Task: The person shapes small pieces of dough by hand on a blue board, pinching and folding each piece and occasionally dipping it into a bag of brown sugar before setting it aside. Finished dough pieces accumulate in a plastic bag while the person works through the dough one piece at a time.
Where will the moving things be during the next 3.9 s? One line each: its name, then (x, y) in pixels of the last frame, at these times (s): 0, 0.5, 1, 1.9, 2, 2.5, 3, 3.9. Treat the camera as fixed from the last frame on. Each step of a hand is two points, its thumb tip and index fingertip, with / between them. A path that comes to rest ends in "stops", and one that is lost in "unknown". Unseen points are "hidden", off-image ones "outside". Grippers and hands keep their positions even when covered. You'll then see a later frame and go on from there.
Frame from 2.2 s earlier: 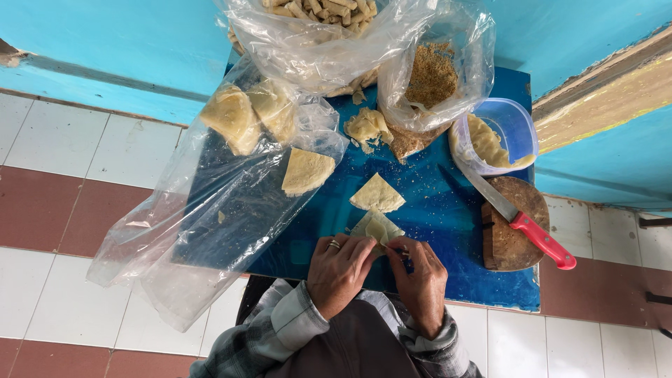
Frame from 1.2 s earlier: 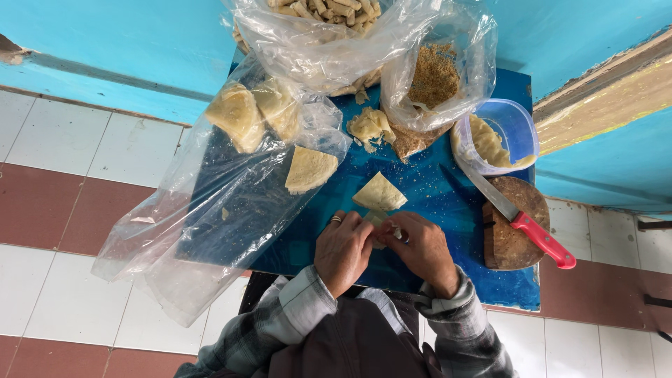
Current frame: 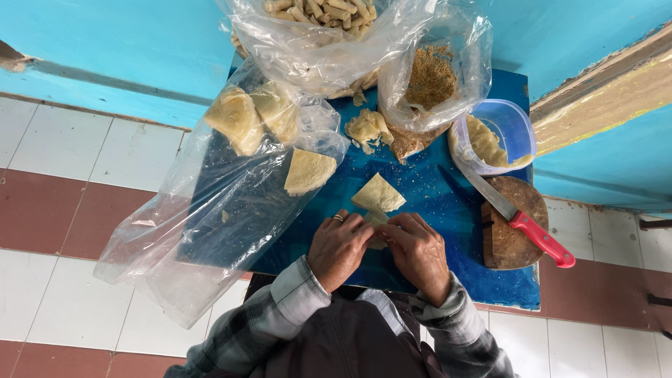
left hand: (368, 241)/(368, 232) (368, 234)/(371, 226) (366, 229)/(370, 215) (377, 224)/(369, 216) (375, 229)/(367, 219) (374, 232)/(368, 225) (372, 230)/(366, 227) (371, 229)/(365, 216)
right hand: (383, 236)/(380, 228) (386, 232)/(382, 223) (387, 230)/(381, 214) (416, 99)/(409, 88) (415, 38)/(403, 13) (443, 106)/(443, 101) (433, 95)/(430, 97) (406, 220)/(405, 212)

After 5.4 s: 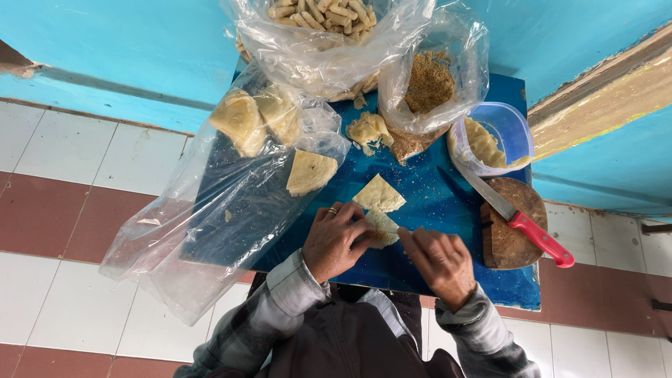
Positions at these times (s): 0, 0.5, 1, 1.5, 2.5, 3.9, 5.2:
small pale plastic spoon: (386, 235) (439, 90) (428, 95) stops
left hand: (372, 244)/(371, 230) (355, 242)/(349, 234) (359, 238)/(353, 239) (362, 242)/(355, 240) (366, 264)/(372, 253) (371, 243)/(370, 237) (375, 235)/(376, 230)
right hand: (413, 244)/(403, 228) (454, 93)/(459, 74) (399, 239)/(406, 233) (400, 242)/(404, 237) (383, 271)/(383, 248) (381, 239)/(383, 231) (387, 245)/(385, 232)

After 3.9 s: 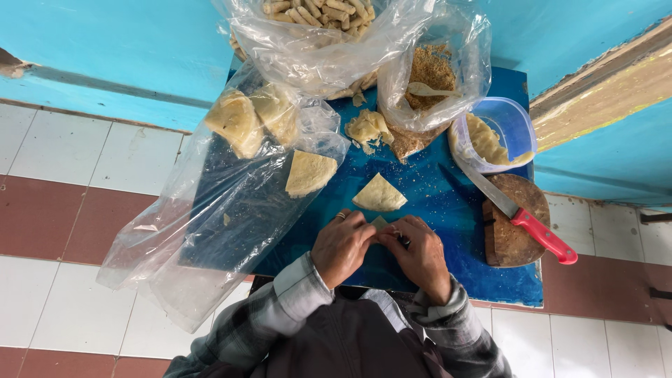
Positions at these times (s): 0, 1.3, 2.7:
left hand: (372, 241)/(371, 235) (376, 233)/(377, 228) (365, 203)/(361, 197)
right hand: (382, 237)/(384, 229) (388, 243)/(387, 230) (392, 164)/(389, 147)

